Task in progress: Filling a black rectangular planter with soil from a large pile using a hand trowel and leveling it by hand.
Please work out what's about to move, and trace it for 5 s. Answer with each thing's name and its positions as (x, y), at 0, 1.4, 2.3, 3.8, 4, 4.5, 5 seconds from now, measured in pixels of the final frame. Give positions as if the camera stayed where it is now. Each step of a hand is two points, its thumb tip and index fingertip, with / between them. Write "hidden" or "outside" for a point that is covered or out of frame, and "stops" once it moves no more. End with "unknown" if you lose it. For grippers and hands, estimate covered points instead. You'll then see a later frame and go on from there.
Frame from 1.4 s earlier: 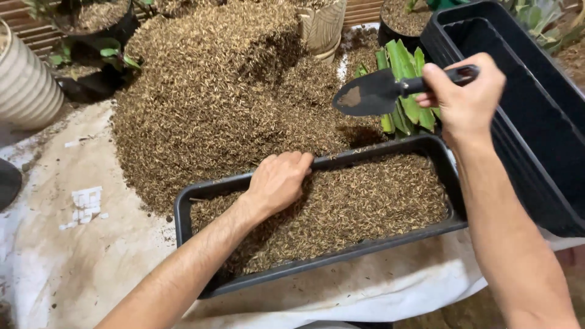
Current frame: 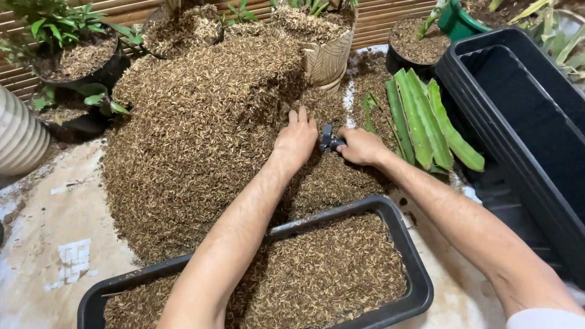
black hand trowel: (329, 140) (413, 254) (419, 243) (427, 237) (427, 237) (458, 263) (454, 285)
left hand: (304, 136)/(307, 124) (311, 271)/(351, 252) outside/(368, 302) (362, 321)/(389, 290) (360, 320)/(381, 278) (353, 321)/(367, 267) (339, 316)/(348, 261)
right hand: (338, 154)/(338, 147) (457, 293)/(458, 266) (445, 281)/(453, 257) (455, 280)/(461, 255) (458, 281)/(464, 256) (532, 280)/(579, 286) (498, 251)/(523, 263)

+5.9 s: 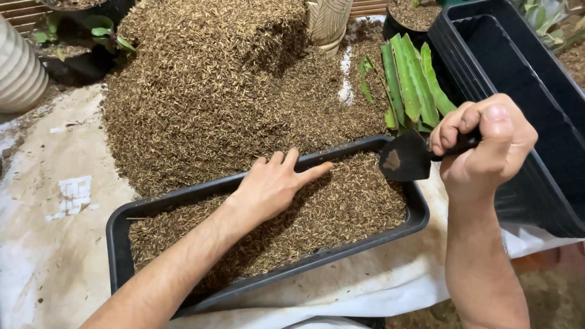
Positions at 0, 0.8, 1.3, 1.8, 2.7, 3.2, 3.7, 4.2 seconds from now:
black hand trowel: (416, 154) (423, 149) (389, 154) (387, 161) (375, 160) (396, 164) (358, 166) (383, 167)
left hand: (279, 176)/(329, 153) (327, 189)/(345, 162) (250, 181)/(262, 160) (249, 177)/(261, 163) (251, 176)/(259, 161) (250, 173)/(273, 155) (250, 172)/(274, 153) (260, 171)/(282, 155)
right hand: (487, 107)/(464, 131) (496, 104)/(473, 128) (436, 128)/(425, 133) (419, 132)/(409, 136) (404, 142)/(398, 143) (457, 141)/(449, 133) (382, 157)/(369, 163) (443, 148)/(436, 145)

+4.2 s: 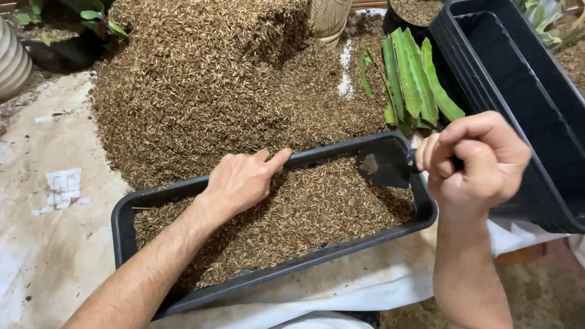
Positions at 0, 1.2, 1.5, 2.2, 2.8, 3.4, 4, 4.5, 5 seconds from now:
black hand trowel: (393, 164) (365, 169) (376, 169) (365, 170) (367, 178) (370, 172) (345, 176) (350, 180) (317, 183)
right hand: (456, 146)/(449, 143) (395, 154)/(383, 158) (418, 150)/(404, 152) (400, 159)/(385, 166) (415, 164)/(400, 163) (415, 151)/(401, 152) (380, 156)/(369, 160) (414, 168)/(400, 165) (353, 172)/(336, 183)

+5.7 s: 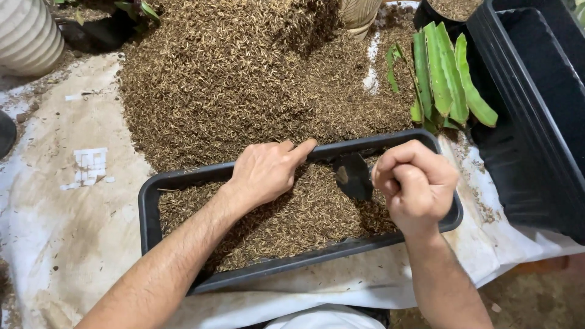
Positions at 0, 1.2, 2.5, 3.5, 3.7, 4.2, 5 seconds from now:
black hand trowel: (356, 177) (334, 182) (352, 188) (357, 203) (350, 231) (340, 218) (346, 216)
left hand: (294, 157)/(312, 141) (293, 158)/(309, 144) (289, 162)/(305, 147) (286, 162)/(307, 144) (278, 164)/(307, 142) stops
right hand: (396, 165)/(381, 172) (360, 173)/(344, 182) (396, 164)/(376, 165) (420, 197)/(403, 193) (408, 221)/(391, 220) (380, 203)/(362, 213) (375, 224)/(364, 237)

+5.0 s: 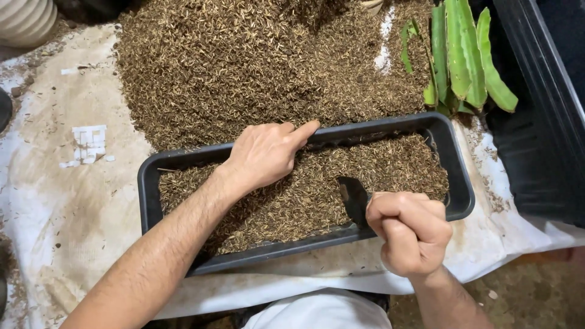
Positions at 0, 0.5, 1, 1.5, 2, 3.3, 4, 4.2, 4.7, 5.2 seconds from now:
black hand trowel: (356, 200) (422, 211) (374, 199) (427, 205) (393, 196) (459, 198) (425, 192) (462, 192) (442, 185) (499, 192)
left hand: (285, 144)/(314, 121) (300, 138)/(319, 123) (300, 136)/(319, 121) (294, 140)/(315, 121) stops
right hand: (387, 209)/(374, 223) (494, 208)/(474, 221) (405, 196)/(386, 212) (497, 219)/(482, 211) (431, 199)/(411, 209) (541, 214)/(540, 215) (472, 189)/(456, 194) (557, 206)/(543, 199) (485, 189)/(468, 194) (572, 218)/(584, 212)

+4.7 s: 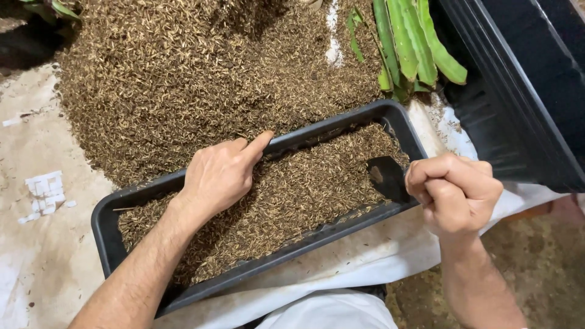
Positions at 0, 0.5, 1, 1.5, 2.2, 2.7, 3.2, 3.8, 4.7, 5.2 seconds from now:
black hand trowel: (391, 178) (446, 175) (407, 170) (462, 169) (429, 170) (420, 148) (401, 155) (393, 157) (386, 164) (381, 160)
right hand: (430, 175)/(415, 183) (514, 190)/(522, 183) (448, 166)/(435, 169) (554, 178)/(544, 174) (489, 160)/(474, 164) (486, 127)/(469, 127) (452, 144)/(436, 148) (441, 143)/(429, 146) (440, 145)/(425, 149) (421, 143)/(408, 152)

